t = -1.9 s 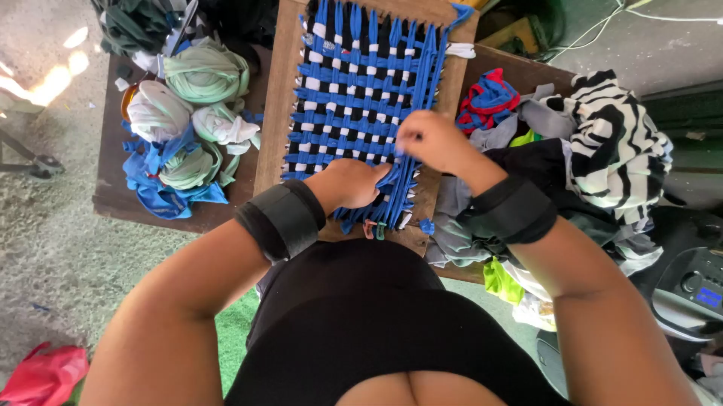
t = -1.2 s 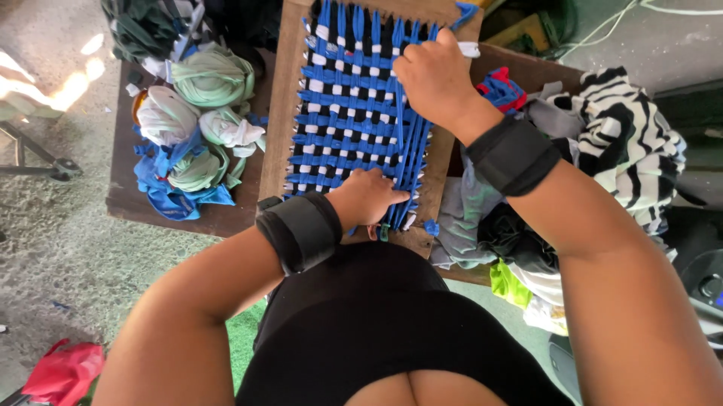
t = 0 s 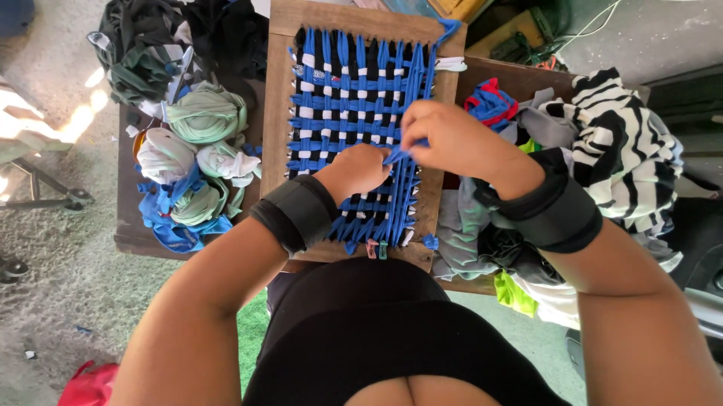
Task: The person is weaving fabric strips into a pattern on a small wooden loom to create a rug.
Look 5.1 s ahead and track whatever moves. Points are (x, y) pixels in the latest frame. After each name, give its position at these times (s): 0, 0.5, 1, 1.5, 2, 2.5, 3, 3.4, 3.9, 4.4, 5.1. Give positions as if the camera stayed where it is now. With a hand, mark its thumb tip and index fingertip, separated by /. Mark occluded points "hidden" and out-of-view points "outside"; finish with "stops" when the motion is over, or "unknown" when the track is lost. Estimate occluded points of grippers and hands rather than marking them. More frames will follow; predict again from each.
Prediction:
blue fabric strip: (400, 155) (393, 136) (395, 173) (391, 162) (396, 164) (385, 144) (394, 152) (393, 151) (392, 154) (398, 154) (407, 122)
left hand: (391, 168)/(387, 163) (402, 170)/(380, 169) (380, 179)/(384, 176) (379, 181)/(378, 182) (377, 173)/(382, 173) (383, 173)/(378, 169) (379, 167)/(386, 165) (380, 167)/(384, 166) (382, 166)/(386, 163) (392, 175)/(389, 160) (411, 130)/(399, 123)
right hand: (413, 154)/(407, 151) (395, 122)/(399, 112) (407, 173)/(413, 175) (394, 154)/(395, 152) (404, 155)/(401, 146) (391, 139)/(385, 134) (404, 148)/(405, 146) (404, 151)/(401, 145) (401, 141)/(403, 140) (409, 137)/(407, 138) (403, 133)/(410, 121)

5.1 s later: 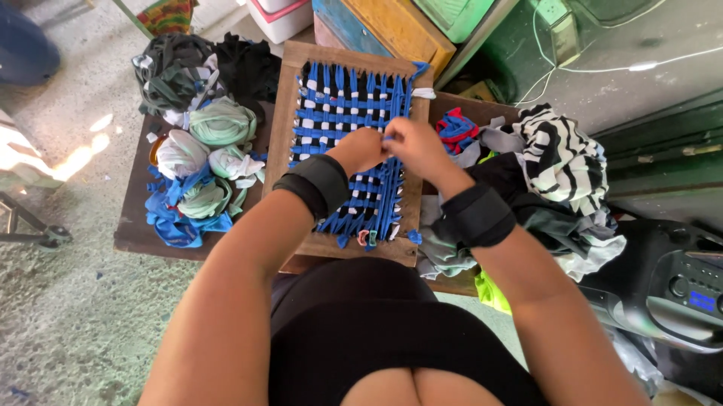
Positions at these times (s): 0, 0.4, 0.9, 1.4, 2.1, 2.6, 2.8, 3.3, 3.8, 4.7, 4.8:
blue fabric strip: (387, 143) (391, 119) (405, 101) (398, 88) (412, 125) (381, 162) (379, 143) (381, 167) (379, 166) (375, 167) (374, 170)
left hand: (390, 154)/(380, 149) (393, 115)/(391, 116) (414, 81)/(414, 78) (407, 17)/(410, 11) (393, 135)/(405, 108) (378, 156)/(377, 151) (373, 165)/(379, 160) (363, 179)/(371, 171) (364, 183)/(370, 171) (365, 179)/(368, 178) (366, 180)/(368, 176)
right hand: (385, 146)/(390, 138) (389, 175)/(395, 145) (392, 173)/(395, 152) (387, 177)/(397, 153) (416, 117)/(412, 114) (374, 155)/(363, 146) (382, 132)/(375, 127) (392, 159)/(388, 160) (383, 163)/(380, 154) (376, 152)/(379, 153) (378, 152)/(381, 154)

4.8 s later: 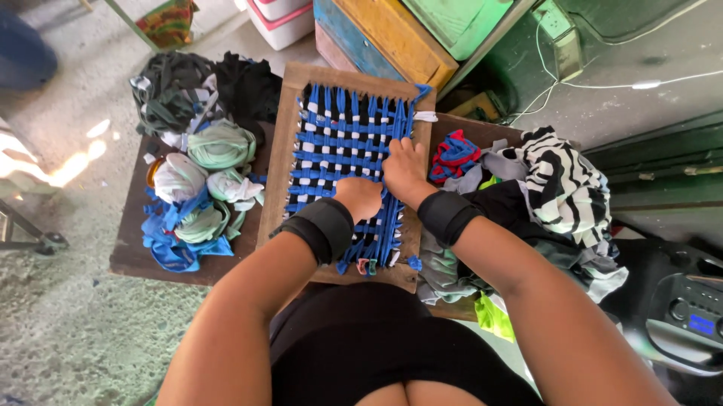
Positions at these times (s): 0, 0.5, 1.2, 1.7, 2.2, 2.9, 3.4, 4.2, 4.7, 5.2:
blue fabric strip: (384, 186) (386, 184) (383, 183) (385, 178) (399, 140) (403, 104) (409, 106) (400, 154) (394, 153) (393, 168)
left hand: (376, 196)/(378, 192) (375, 191)/(382, 180) (373, 190)/(382, 178) (375, 191)/(380, 174) (399, 164)/(390, 152) (404, 101)/(395, 108) (414, 103)/(410, 112) (395, 159)/(382, 159) (383, 174)/(379, 173) (377, 182)/(389, 167)
right hand: (388, 169)/(392, 171) (392, 166)/(394, 169) (391, 172)/(395, 169) (394, 171)/(393, 170) (395, 136)/(397, 133) (402, 184)/(403, 139) (403, 184)/(404, 143) (404, 152)/(403, 143) (398, 144)/(394, 137) (400, 162)/(398, 159)

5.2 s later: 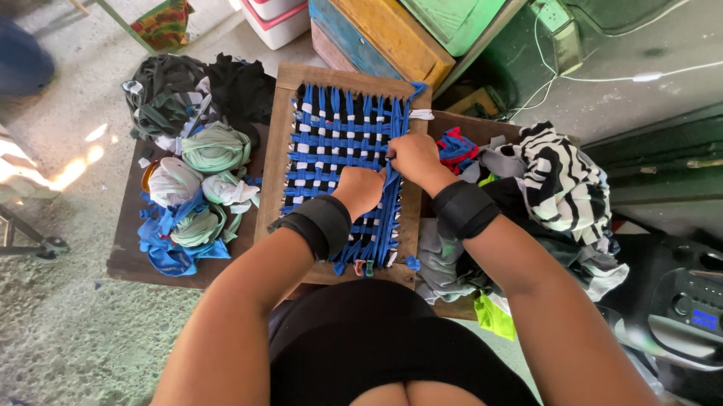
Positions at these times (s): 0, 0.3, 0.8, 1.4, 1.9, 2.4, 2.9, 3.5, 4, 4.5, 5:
blue fabric strip: (389, 169) (388, 171) (384, 174) (383, 167) (379, 168) (382, 162) (384, 148) (387, 133) (388, 126) stops
left hand: (372, 184)/(384, 168) (375, 188)/(384, 173) (382, 186)/(377, 177) (379, 181)/(376, 168) (374, 180)/(374, 168) (372, 183)/(375, 158) (389, 202)/(381, 184) (379, 214)/(395, 180) (385, 158)/(378, 150) (384, 138)/(376, 146) (385, 138)/(374, 145)
right hand: (395, 163)/(393, 160) (392, 164)/(389, 161) (389, 154)/(392, 154) (390, 158)/(390, 155) (386, 154)/(389, 154) (388, 157)/(389, 151) (379, 141)/(378, 135) (384, 109)/(387, 109) (383, 122)/(391, 117) (399, 158)/(407, 125) (402, 155)/(396, 137)

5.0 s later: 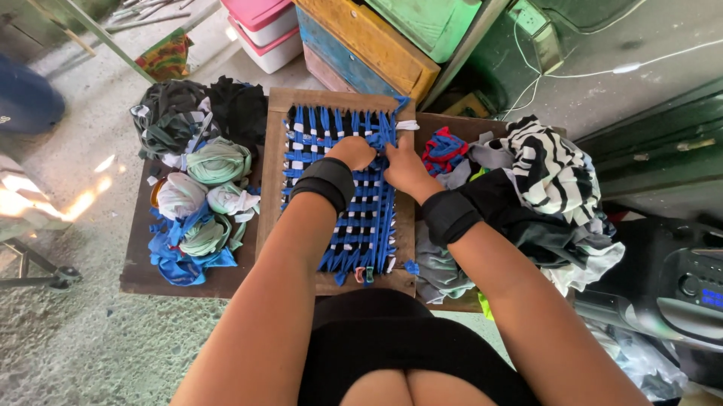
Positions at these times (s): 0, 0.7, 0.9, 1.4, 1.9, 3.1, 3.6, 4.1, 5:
blue fabric strip: (380, 142) (372, 145) (376, 145) (373, 148) (374, 158) (368, 157) (369, 156) (373, 156) (373, 120)
left hand: (374, 151)/(364, 158) (378, 158)/(364, 162) (379, 158)/(368, 159) (375, 164)/(366, 160) (369, 172)/(363, 169) (361, 171)/(364, 168) (362, 170)/(361, 171) (362, 168)/(366, 163) (356, 173)/(362, 148)
right hand: (391, 165)/(383, 148) (378, 148)/(377, 138) (370, 144)/(375, 146) (374, 145)/(368, 140) (384, 157)/(378, 153) (375, 148)/(378, 146) (373, 156)/(376, 148) (375, 148)/(378, 146) (370, 100)/(374, 104)

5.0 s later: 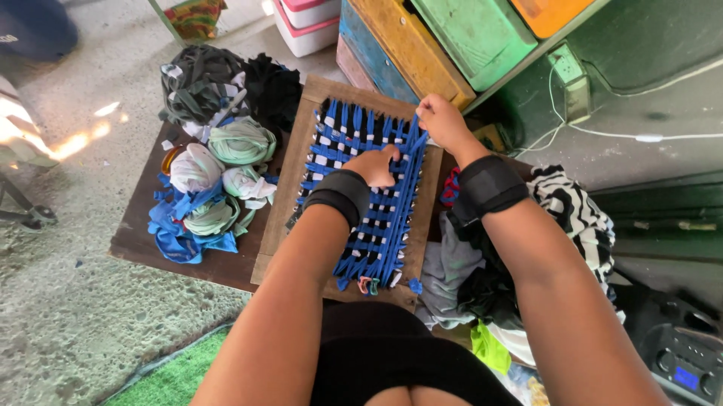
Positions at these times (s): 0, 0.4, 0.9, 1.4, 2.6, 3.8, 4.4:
blue fabric strip: (415, 131) (408, 142) (414, 139) (411, 149) (407, 152) (411, 137) (410, 141)
left hand: (387, 180)/(397, 157) (394, 173)/(401, 144) (392, 167)/(402, 155) (391, 168)/(404, 153) (392, 174)/(401, 158) (407, 141)/(411, 136) (405, 149)/(403, 142)
right hand: (416, 111)/(419, 115) (408, 148)/(401, 141) (418, 127)/(415, 125) (416, 144)/(414, 144) stops

